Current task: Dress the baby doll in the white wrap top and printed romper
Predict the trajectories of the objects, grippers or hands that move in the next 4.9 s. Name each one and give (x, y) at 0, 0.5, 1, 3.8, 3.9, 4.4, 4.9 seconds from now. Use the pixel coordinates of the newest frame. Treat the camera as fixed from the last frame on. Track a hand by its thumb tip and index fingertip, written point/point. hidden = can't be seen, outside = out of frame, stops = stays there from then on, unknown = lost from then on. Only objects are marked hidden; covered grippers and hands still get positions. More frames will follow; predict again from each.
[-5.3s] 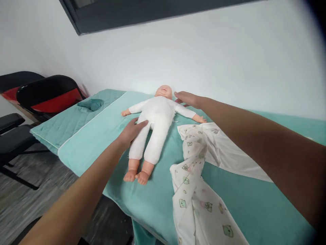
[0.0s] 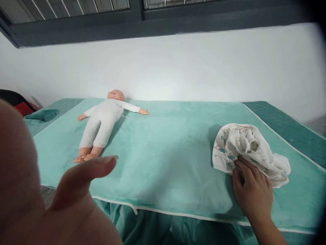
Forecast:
white wrap top with printed sleeves: (247, 146) (246, 145) (241, 138) (171, 169) stops
printed romper: (265, 163) (268, 164) (259, 152) (288, 139) (255, 151) (249, 155) (258, 169)
right hand: (236, 170)/(235, 161) (239, 169)/(238, 159) (264, 148)/(266, 150) (274, 142)/(290, 130) (254, 154)/(256, 143) (241, 161)/(240, 154) (195, 156)/(196, 138)

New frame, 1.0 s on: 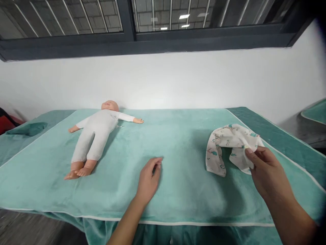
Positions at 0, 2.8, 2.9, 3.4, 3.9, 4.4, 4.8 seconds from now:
white wrap top with printed sleeves: (229, 142) (168, 177) (170, 177) (171, 177) (169, 177) (161, 151) (169, 151)
printed romper: (244, 153) (266, 140) (242, 153) (237, 157) (247, 169) stops
left hand: (161, 165)/(164, 160) (126, 152)/(122, 148) (134, 153)/(133, 147) (155, 152)/(156, 152) (162, 147)/(162, 147) (127, 130)/(132, 127) (127, 125)/(121, 124)
right hand: (247, 150)/(249, 151) (255, 144)/(265, 132) (241, 156)/(241, 146) (231, 163)/(230, 156) (189, 161)/(189, 144) (200, 126)/(189, 121) (227, 125)/(216, 118)

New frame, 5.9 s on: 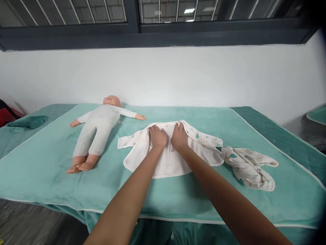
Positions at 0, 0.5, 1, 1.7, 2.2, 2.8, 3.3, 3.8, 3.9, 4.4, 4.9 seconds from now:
white wrap top with printed sleeves: (170, 151) (168, 144) (168, 142) (168, 144) (168, 142) (172, 143) (172, 144) stops
left hand: (161, 129)/(155, 126) (159, 126)/(150, 121) (160, 127)/(151, 122) (162, 131)/(155, 125) (164, 136)/(158, 129) (167, 135)/(159, 128) (169, 136)/(160, 127) (170, 135)/(160, 127) (169, 134)/(160, 127) (166, 133)/(161, 127) unknown
right hand: (176, 135)/(177, 124) (175, 127)/(178, 120) (173, 127)/(179, 120) (170, 129)/(177, 123) (168, 150)/(169, 141) (159, 162)/(160, 165) (138, 161)/(132, 154) unknown

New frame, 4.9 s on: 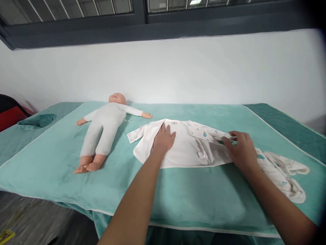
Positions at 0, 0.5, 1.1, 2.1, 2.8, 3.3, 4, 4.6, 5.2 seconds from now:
right hand: (224, 139)/(227, 136) (231, 129)/(232, 124) (206, 127)/(204, 122) (198, 123)/(196, 126) (187, 133)/(186, 126) (196, 145)/(199, 135) (159, 144)/(161, 134) (152, 138)/(154, 130) (146, 143)/(146, 141)

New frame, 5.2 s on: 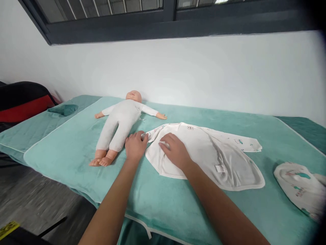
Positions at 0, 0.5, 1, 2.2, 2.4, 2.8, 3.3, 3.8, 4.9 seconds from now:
white wrap top with printed sleeves: (198, 154) (196, 154) (198, 154) (194, 155) (195, 155) (194, 155) (194, 155) (194, 155) (187, 159)
left hand: (147, 135)/(144, 133) (148, 136)/(143, 129) (141, 135)/(137, 127) (157, 146)/(156, 141) (155, 143)/(155, 138) (152, 145)/(151, 135) (151, 146)/(150, 135) (153, 149)/(153, 141) (137, 141)/(140, 140)
right hand: (161, 144)/(160, 142) (156, 158)/(154, 158) (161, 145)/(161, 146) (170, 132)/(168, 130) (168, 132)/(168, 131) (167, 131)/(167, 130) (167, 130)/(169, 129) (170, 124)/(169, 125) (197, 119)/(197, 118)

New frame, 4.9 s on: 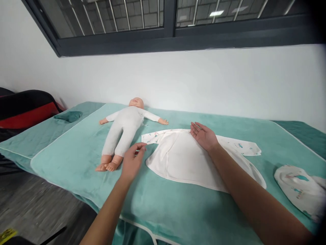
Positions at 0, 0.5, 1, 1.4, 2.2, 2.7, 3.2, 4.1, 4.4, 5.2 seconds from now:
baby doll: (128, 120) (128, 120) (136, 122) (180, 133) (203, 146) (205, 148) (214, 147) (209, 143) (208, 143) (200, 143)
white wrap top with printed sleeves: (194, 160) (194, 160) (194, 160) (194, 160) (194, 160) (157, 159) (173, 163) (176, 161) (177, 161) (247, 175)
left hand: (143, 146)/(145, 144) (121, 133)/(116, 125) (129, 125)/(131, 122) (176, 141)/(172, 129) (194, 152)/(185, 141) (182, 148)/(182, 139) (163, 136)/(163, 138) (173, 139)/(174, 139) (174, 140)/(175, 137) (212, 137)/(215, 139)
right hand: (198, 124)/(198, 122) (144, 110)/(147, 111) (140, 105)/(147, 107) (179, 107)/(182, 109) (192, 117)/(192, 114) (169, 134)/(169, 133) (177, 137)/(178, 135) (233, 140)/(230, 138) (228, 136)/(229, 131) (215, 140)/(213, 130)

